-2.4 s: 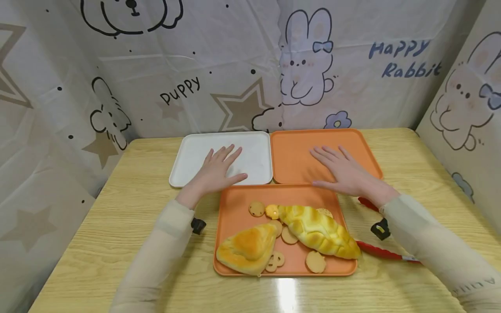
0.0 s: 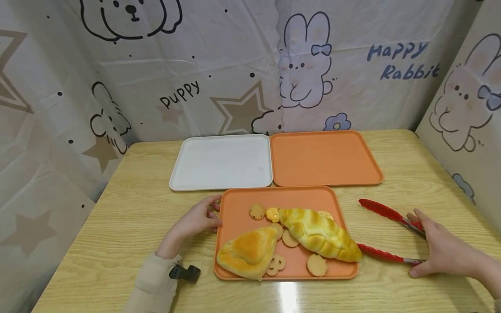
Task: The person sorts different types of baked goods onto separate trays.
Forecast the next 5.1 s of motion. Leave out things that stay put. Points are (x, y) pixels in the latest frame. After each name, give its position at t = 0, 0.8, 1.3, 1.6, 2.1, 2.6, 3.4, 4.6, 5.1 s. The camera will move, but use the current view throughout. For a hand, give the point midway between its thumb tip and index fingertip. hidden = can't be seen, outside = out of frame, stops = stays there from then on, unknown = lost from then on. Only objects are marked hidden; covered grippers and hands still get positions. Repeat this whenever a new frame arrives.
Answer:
red-tipped metal tongs: (409, 243) (412, 233) (391, 233) (375, 241) (359, 243) (358, 240) (344, 211) (309, 164) (296, 161)
croissant: (319, 233) (319, 233) (319, 233) (319, 233) (319, 232) (318, 229) (307, 202) (281, 155) (272, 152)
right hand: (405, 234) (409, 236) (391, 239) (377, 246) (363, 246) (363, 243) (350, 215) (316, 169) (301, 167)

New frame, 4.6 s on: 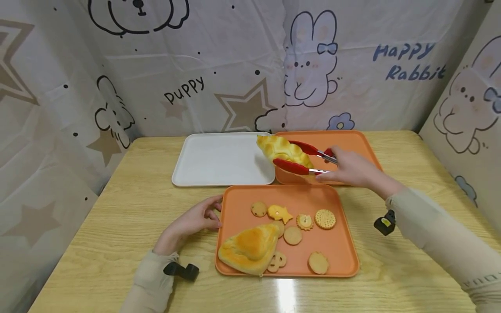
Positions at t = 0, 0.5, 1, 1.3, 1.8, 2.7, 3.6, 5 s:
red-tipped metal tongs: (315, 163) (300, 159) (286, 159) (277, 159) (272, 162) (285, 162) (303, 195) (295, 233)
croissant: (285, 153) (276, 150) (265, 150) (258, 150) (255, 152) stops
right hand: (319, 167) (305, 165) (288, 165) (280, 166) (273, 168) (288, 169) (305, 197) (297, 231)

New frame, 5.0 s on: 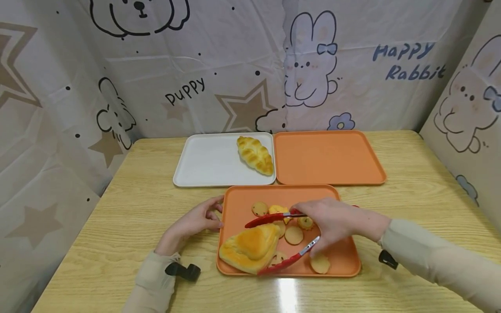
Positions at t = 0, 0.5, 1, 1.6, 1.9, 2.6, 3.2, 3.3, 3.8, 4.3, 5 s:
red-tipped metal tongs: (296, 233) (294, 233) (295, 225) (285, 196) (278, 185) (257, 169) (243, 170) (241, 171) (240, 170) (254, 165) (278, 177)
triangular pastry: (251, 248) (252, 246) (250, 233) (244, 197) (239, 183) (227, 163) (218, 164) stops
right hand: (298, 231) (297, 231) (299, 222) (289, 196) (281, 187) (261, 169) (247, 171) (244, 172) (244, 174) (258, 166) (283, 179)

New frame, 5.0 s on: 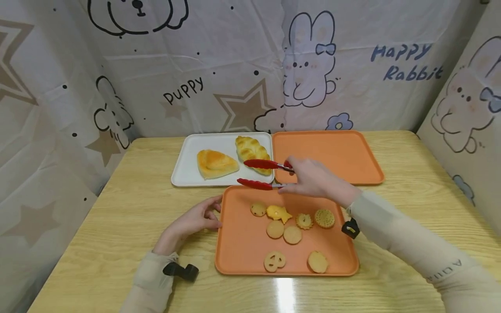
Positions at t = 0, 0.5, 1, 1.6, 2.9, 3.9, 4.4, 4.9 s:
red-tipped metal tongs: (276, 177) (287, 193) (289, 203) (289, 205) (306, 179) (312, 161) (311, 154) (307, 150)
small round chip cookie: (258, 209) (258, 209) (258, 209) (258, 208) (275, 177) (285, 156) (287, 147) (286, 142)
right hand: (281, 179) (291, 194) (295, 204) (295, 207) (311, 183) (315, 167) (313, 160) (308, 156)

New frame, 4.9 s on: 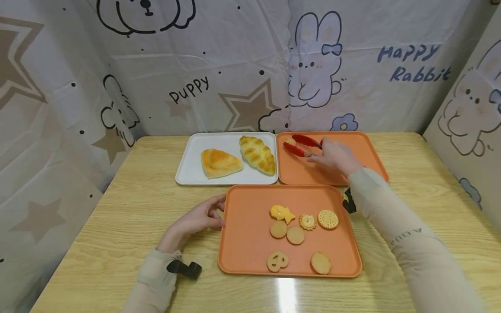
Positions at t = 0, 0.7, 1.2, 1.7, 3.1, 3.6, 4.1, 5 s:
red-tipped metal tongs: (312, 150) (314, 151) (320, 158) (324, 167) (322, 203) (319, 213) (316, 215) (318, 206)
right hand: (313, 156) (315, 157) (323, 163) (329, 174) (328, 210) (322, 215) (320, 218) (322, 209)

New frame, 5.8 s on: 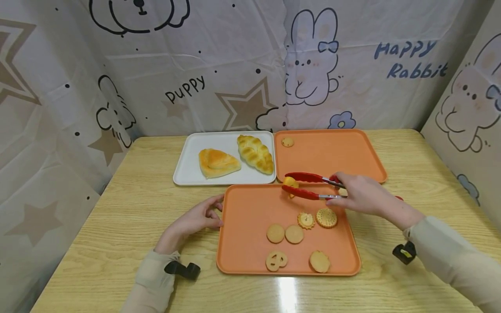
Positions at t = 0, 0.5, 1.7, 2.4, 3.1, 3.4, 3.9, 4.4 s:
red-tipped metal tongs: (323, 189) (325, 178) (316, 158) (313, 157) (331, 165) (341, 174) (351, 190) (361, 204)
yellow fish-shaped cookie: (291, 185) (294, 173) (291, 152) stops
right hand: (327, 194) (328, 185) (319, 164) (315, 163) (334, 172) (344, 179) (354, 195) (363, 208)

